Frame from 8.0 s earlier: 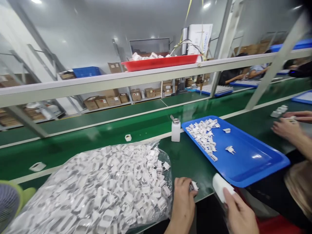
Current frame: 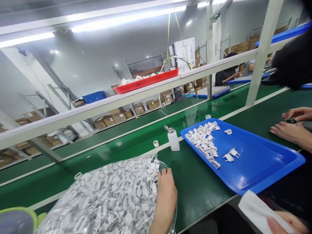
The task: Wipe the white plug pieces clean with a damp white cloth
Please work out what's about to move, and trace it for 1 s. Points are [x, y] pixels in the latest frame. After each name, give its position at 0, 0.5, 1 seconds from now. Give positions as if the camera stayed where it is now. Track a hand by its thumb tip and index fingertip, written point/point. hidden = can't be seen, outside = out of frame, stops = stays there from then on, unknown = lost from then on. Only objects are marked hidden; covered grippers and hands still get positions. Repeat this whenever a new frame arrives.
white cloth: hidden [218, 199] [197, 187]
left hand: [170, 184]/[175, 176] [186, 181]/[189, 187] [189, 195]/[198, 186]

